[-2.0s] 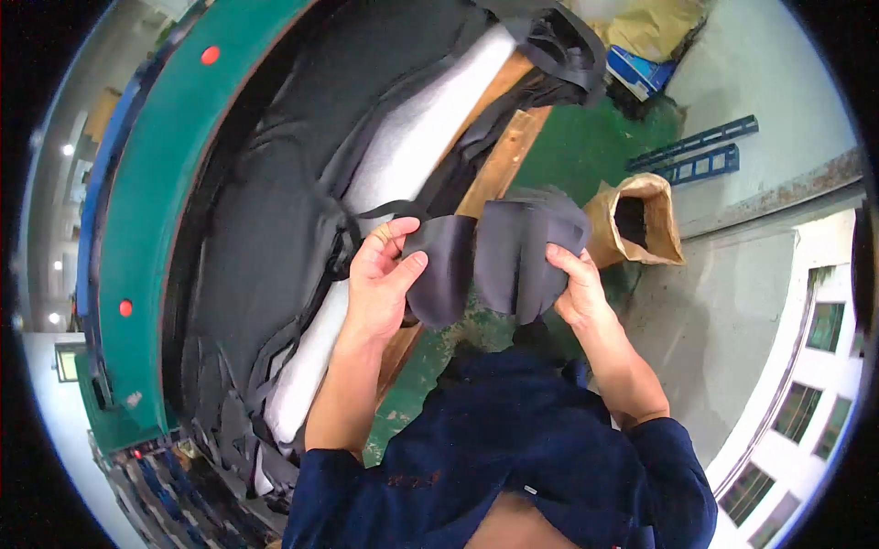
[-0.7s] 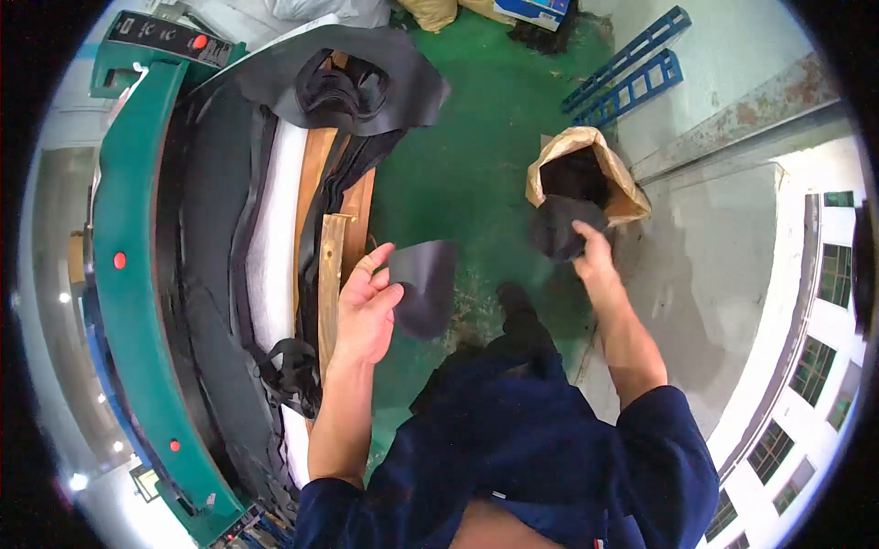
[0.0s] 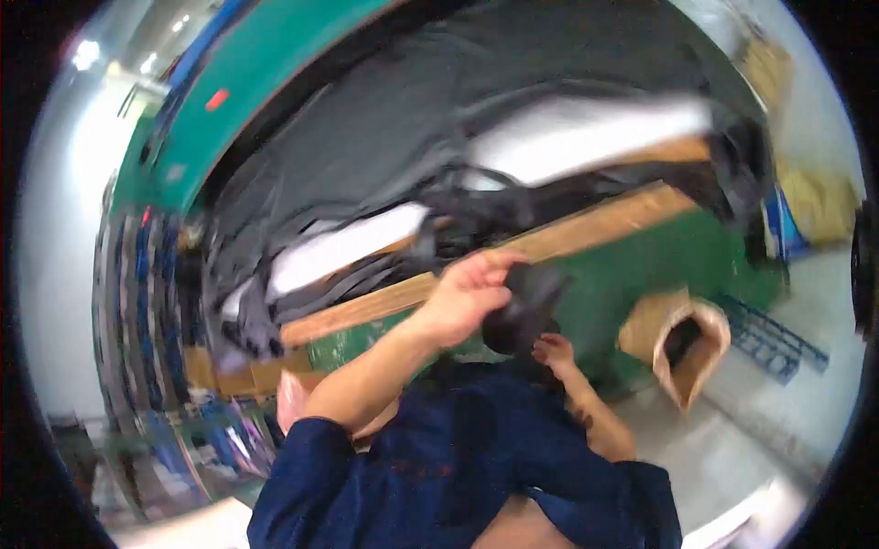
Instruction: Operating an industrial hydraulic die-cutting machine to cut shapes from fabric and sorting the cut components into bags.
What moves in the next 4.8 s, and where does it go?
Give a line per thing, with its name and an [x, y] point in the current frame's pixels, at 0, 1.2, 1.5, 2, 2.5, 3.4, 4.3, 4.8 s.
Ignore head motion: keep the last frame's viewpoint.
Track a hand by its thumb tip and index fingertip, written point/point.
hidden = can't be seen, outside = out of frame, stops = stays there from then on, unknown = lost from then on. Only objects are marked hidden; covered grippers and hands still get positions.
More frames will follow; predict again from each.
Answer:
small dark fabric piece: [525, 307] [238, 368] [222, 347] [123, 256] hidden hidden hidden hidden
layered black fabric sheet with cut-out holes: [254, 254] [254, 254] [254, 254] [254, 254] [254, 254] [254, 254] [249, 287] [240, 293]
left hand: [504, 302]/[520, 265] [238, 380]/[239, 364] [222, 351]/[219, 342] [151, 257]/[132, 261] [188, 281]/[184, 272] [220, 290]/[233, 284] [215, 277]/[220, 259] [214, 276]/[218, 261]
right hand: [538, 341]/[542, 335] [242, 360]/[229, 366] [227, 345]/[210, 347] [224, 299]/[214, 290] [232, 283]/[222, 274] [230, 269]/[219, 259] [212, 266]/[214, 248] [222, 259]/[220, 246]

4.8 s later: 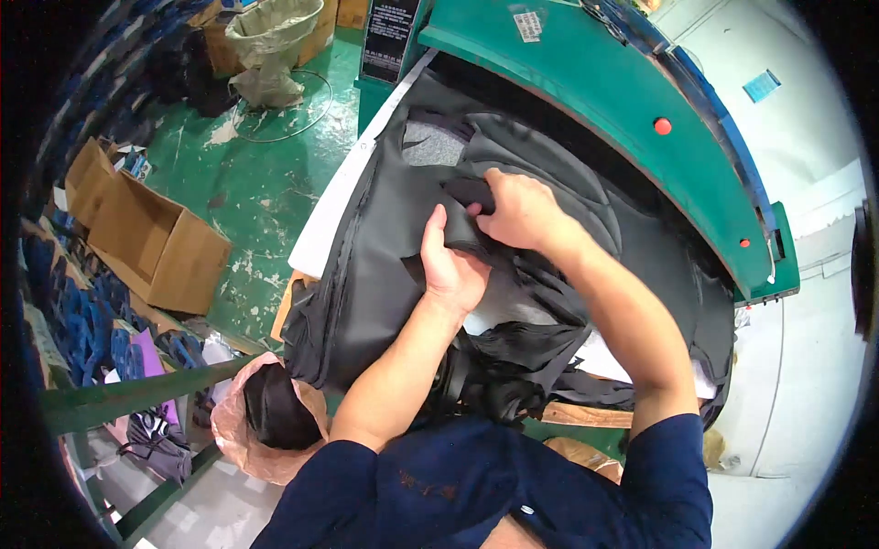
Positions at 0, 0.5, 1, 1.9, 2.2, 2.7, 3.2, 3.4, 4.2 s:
stack of oval black fabric pieces: [511, 240] [615, 227] [620, 248] [736, 285] [612, 405] [255, 440] [260, 441] hidden hidden
layered black fabric sheet with cut-out holes: [398, 247] [409, 243] [392, 271] stops
left hand: [438, 206]/[472, 201] [429, 198]/[469, 207] [510, 241]/[479, 225] [579, 316]/[576, 279] [532, 423]/[494, 439] [349, 486]/[332, 480] [299, 471]/[282, 464] [265, 444]/[248, 435] [476, 172]/[460, 181]
right hand: [486, 211]/[493, 189] [643, 199]/[642, 190] [648, 220]/[648, 205] [768, 263]/[764, 242] [727, 337]/[717, 276] [254, 442]/[245, 429] [313, 486]/[289, 473] [321, 493]/[295, 477] [618, 329]/[617, 301]

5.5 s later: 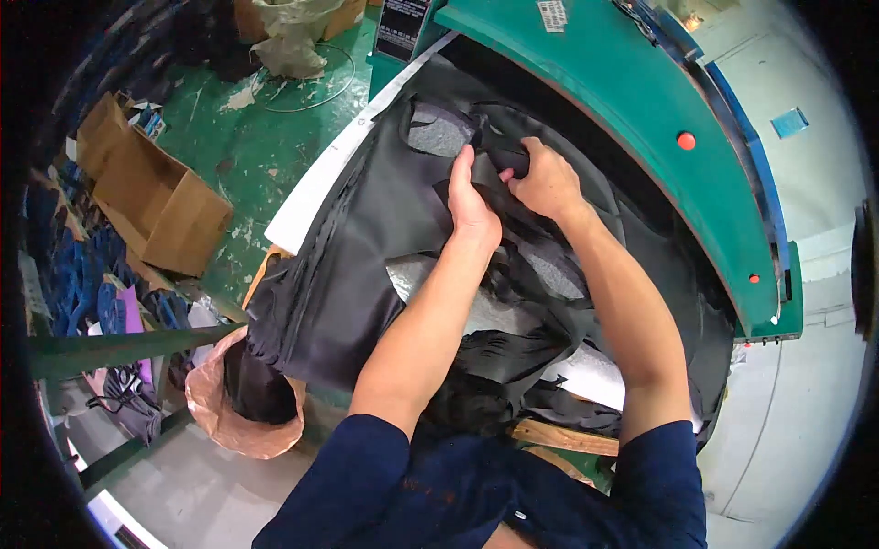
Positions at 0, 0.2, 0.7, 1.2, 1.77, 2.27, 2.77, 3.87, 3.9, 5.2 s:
stack of oval black fabric pieces: [543, 203] [544, 195] [662, 207] [553, 345] [225, 431] hidden hidden hidden hidden hidden
layered black fabric sheet with cut-out holes: [398, 226] [393, 224] [369, 232] [374, 244] [374, 244] [374, 244] [374, 244] [415, 221] [412, 219] [423, 253]
left hand: [463, 145]/[488, 149] [459, 141]/[491, 148] [456, 142]/[456, 150] [423, 413]/[435, 398] [282, 472]/[290, 465] [239, 423]/[242, 407] [543, 160]/[511, 163] [569, 203]/[570, 200] [576, 231]/[580, 230] [484, 88]/[473, 115]
right hand: [510, 178]/[523, 144] [516, 168]/[538, 144] [704, 212]/[707, 198] [728, 402]/[742, 341] [231, 442]/[207, 432] [285, 447]/[256, 439] [605, 318]/[605, 290] [601, 188]/[601, 170] [611, 178]/[611, 162] [510, 128]/[517, 119]

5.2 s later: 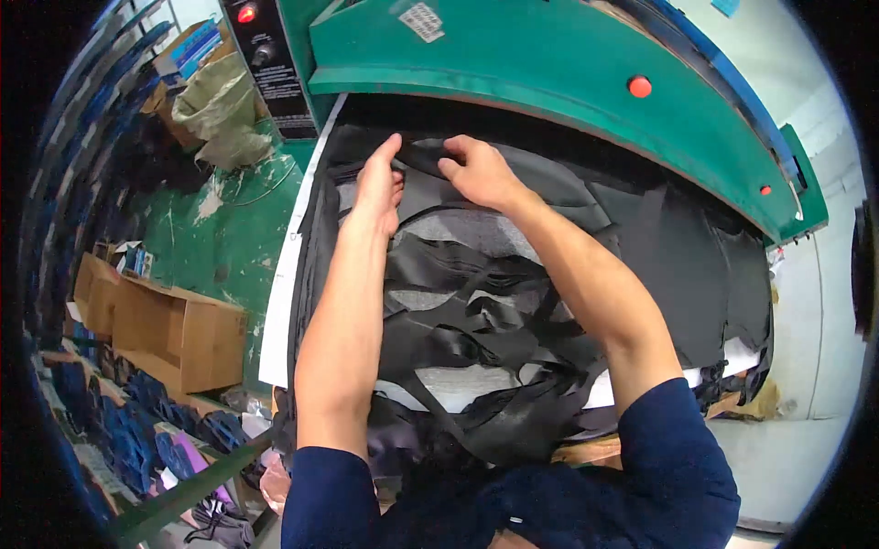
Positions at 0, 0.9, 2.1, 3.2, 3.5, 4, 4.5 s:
stack of oval black fabric pieces: [522, 173] [520, 164] [695, 128] [309, 448] hidden hidden hidden
layered black fabric sheet with cut-out holes: [412, 323] [418, 310] [433, 303] [399, 300] stops
left hand: [396, 136]/[404, 162] [379, 128]/[411, 127] [410, 151]/[375, 157] [333, 535]/[335, 529] [340, 530]/[340, 523] [529, 463]/[525, 448] [610, 259]/[610, 252]
right hand: [443, 163]/[448, 146] [436, 162]/[445, 132] [756, 123]/[751, 115] [296, 531]/[280, 521] outside/[321, 538] [598, 336]/[606, 298] [719, 318]/[725, 301]

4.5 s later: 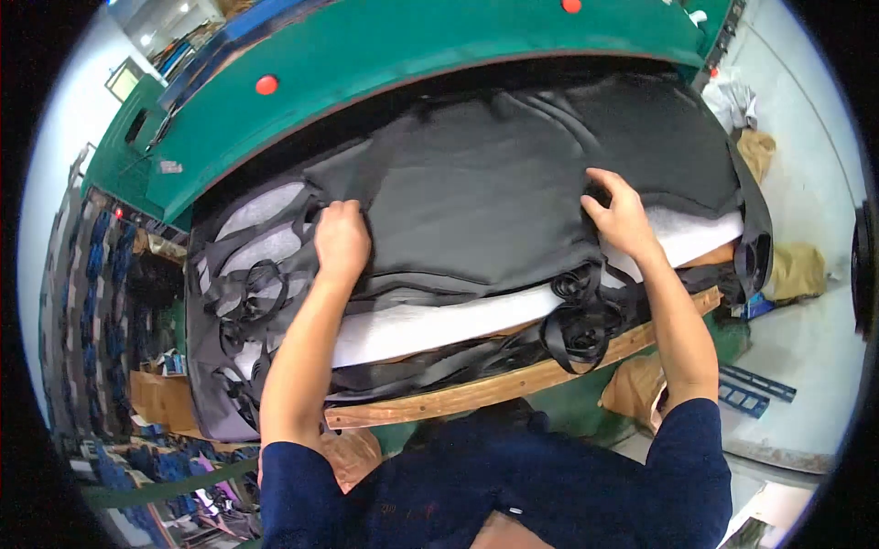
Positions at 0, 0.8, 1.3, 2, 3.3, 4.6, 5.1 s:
stack of large black fabric panels: [467, 199] [467, 199] [467, 199] [467, 199] [456, 174] [462, 190] [453, 183]
left hand: [354, 215]/[354, 209] [482, 303]/[471, 289] [475, 307]/[470, 299] [444, 247]/[459, 226] [490, 251]/[486, 191] [362, 217]/[375, 217] [335, 202]/[332, 214]
right hand: [587, 199]/[591, 171] [604, 243]/[601, 214] [605, 235]/[592, 206] [552, 230]/[530, 198] [531, 235]/[514, 207] [559, 189]/[542, 192] [554, 164]/[538, 170]

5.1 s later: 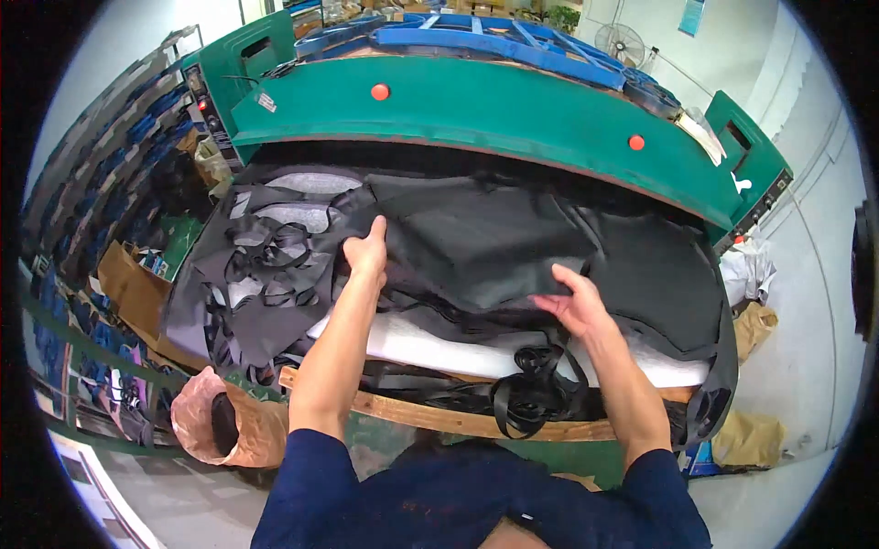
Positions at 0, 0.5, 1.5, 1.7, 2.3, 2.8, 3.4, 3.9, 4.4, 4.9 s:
stack of large black fabric panels: [474, 247] [457, 290] [167, 334] [133, 286] [112, 214] [109, 194] [118, 212] [151, 211] [154, 196] [172, 181]
left hand: [379, 215]/[370, 223] [385, 183]/[390, 190] [191, 240]/[209, 227] [143, 212]/[160, 198] [125, 169]/[133, 167] [118, 169]/[124, 168] [130, 214]/[133, 216] [151, 240]/[151, 245] [149, 219]/[149, 224] [165, 194]/[163, 200]
right hand: [557, 264]/[543, 264] [666, 258]/[638, 233] unknown

